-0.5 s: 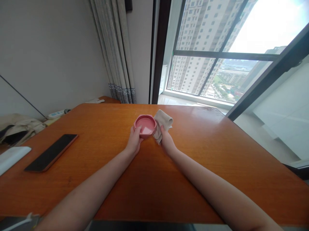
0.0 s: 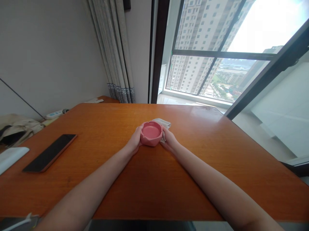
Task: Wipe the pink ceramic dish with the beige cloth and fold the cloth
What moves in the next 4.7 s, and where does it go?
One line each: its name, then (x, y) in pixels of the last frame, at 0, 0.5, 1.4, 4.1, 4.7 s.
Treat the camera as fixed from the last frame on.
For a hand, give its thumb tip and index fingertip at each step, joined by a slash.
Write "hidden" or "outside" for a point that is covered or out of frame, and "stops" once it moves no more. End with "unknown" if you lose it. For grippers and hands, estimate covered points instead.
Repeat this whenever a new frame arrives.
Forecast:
pink ceramic dish: (152, 133) (152, 132) (149, 127) hidden (197, 123)
beige cloth: (163, 124) (164, 124) (165, 128) (146, 138) (147, 140)
left hand: (143, 123)/(148, 122) (146, 125)/(147, 125) (147, 127)/(144, 121) (160, 150)/(154, 149) (152, 142)/(153, 143)

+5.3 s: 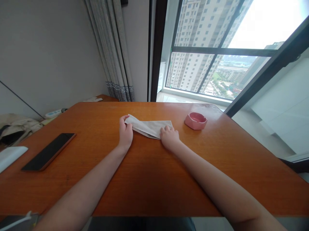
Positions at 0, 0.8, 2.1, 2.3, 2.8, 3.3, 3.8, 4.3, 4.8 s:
beige cloth: (150, 128) (155, 127) (154, 128) (153, 128) (146, 133) (153, 128) (139, 130) (146, 129) (145, 131)
left hand: (130, 125)/(129, 118) (133, 128)/(132, 126) (147, 136)/(147, 128) (141, 130)/(137, 123) (134, 126)/(130, 120) (136, 128)/(134, 129) (123, 120)/(119, 117) (149, 137)/(156, 135) (138, 126)/(140, 122)
right hand: (160, 134)/(161, 131) (154, 135)/(152, 135) (155, 132)/(158, 125) (162, 127)/(168, 121) (155, 131)/(163, 124) (161, 128)/(170, 121) (153, 135)/(152, 129) (158, 133)/(155, 126) (147, 137)/(147, 135)

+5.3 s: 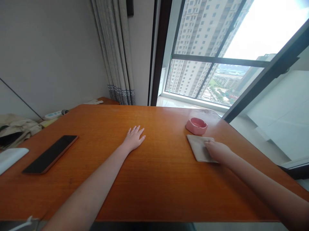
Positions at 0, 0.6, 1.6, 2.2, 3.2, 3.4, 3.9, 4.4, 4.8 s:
pink ceramic dish: (196, 126) (196, 126) (196, 125) (157, 131) (103, 122) (104, 122) (108, 123) stops
beige cloth: (203, 148) (214, 149) (214, 149) (214, 149) (211, 148) (197, 148) (166, 146) (141, 153) (90, 154)
right hand: (210, 149)/(207, 150) (162, 132)/(159, 126) (192, 127)/(194, 125) (157, 139)/(157, 140) (196, 139)/(194, 136) (186, 139)/(185, 138) (169, 130)/(168, 124) (169, 134)/(167, 128) (165, 136)/(162, 131)

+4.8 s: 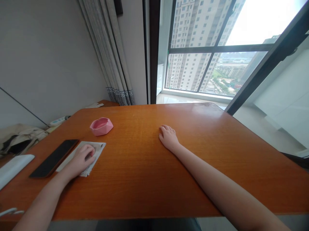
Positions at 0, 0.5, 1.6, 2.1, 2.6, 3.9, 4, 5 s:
pink ceramic dish: (101, 126) (101, 126) (101, 126) (129, 122) (151, 131) stops
beige cloth: (84, 157) (80, 158) (80, 158) (80, 158) (80, 158) (120, 145) (128, 141) (154, 131)
left hand: (95, 155)/(92, 157) (149, 136)/(146, 139) (116, 123)/(112, 117) (137, 127)/(135, 125) (158, 139)/(155, 138) (120, 140)/(120, 124) (131, 136)/(131, 119) (145, 127)/(148, 126)
right hand: (160, 134)/(158, 129) (158, 132)/(156, 128) (154, 133)/(152, 134) (160, 124)/(158, 124) (158, 125)/(155, 123) (165, 118)/(164, 114) (167, 116)/(162, 115) (151, 141)/(151, 137)

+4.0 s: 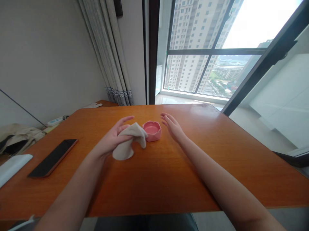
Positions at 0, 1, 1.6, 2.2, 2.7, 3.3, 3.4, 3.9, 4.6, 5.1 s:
pink ceramic dish: (152, 131) (151, 131) (149, 125) (144, 126) (145, 126) (148, 126) stops
beige cloth: (129, 140) (154, 131) (152, 131) (150, 133) stops
left hand: (133, 135)/(132, 119) (145, 127)/(148, 126) (145, 126)/(144, 122) (142, 127)/(141, 119) (144, 127)/(143, 122) (145, 128)/(142, 125) (145, 129)/(143, 126) (145, 128)/(141, 122) (144, 127)/(141, 124) (146, 128)/(142, 123)
right hand: (167, 116)/(162, 115) (151, 141)/(151, 136) (151, 135)/(148, 136) (149, 136)/(147, 137) (151, 136)/(149, 137) (151, 136)/(151, 140) (151, 137)/(149, 139) (151, 136)/(149, 139) (152, 135)/(150, 136) (153, 135)/(149, 135)

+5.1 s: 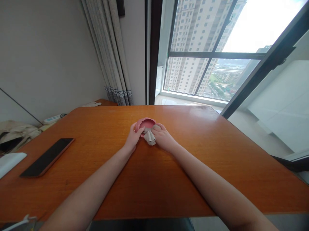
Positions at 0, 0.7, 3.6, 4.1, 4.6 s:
beige cloth: (151, 136) (148, 139) (150, 131) (145, 133) (155, 130)
right hand: (151, 136)/(148, 137) (149, 139)/(148, 140) (148, 137)/(145, 131) (146, 141)/(138, 134) (153, 136)/(148, 131)

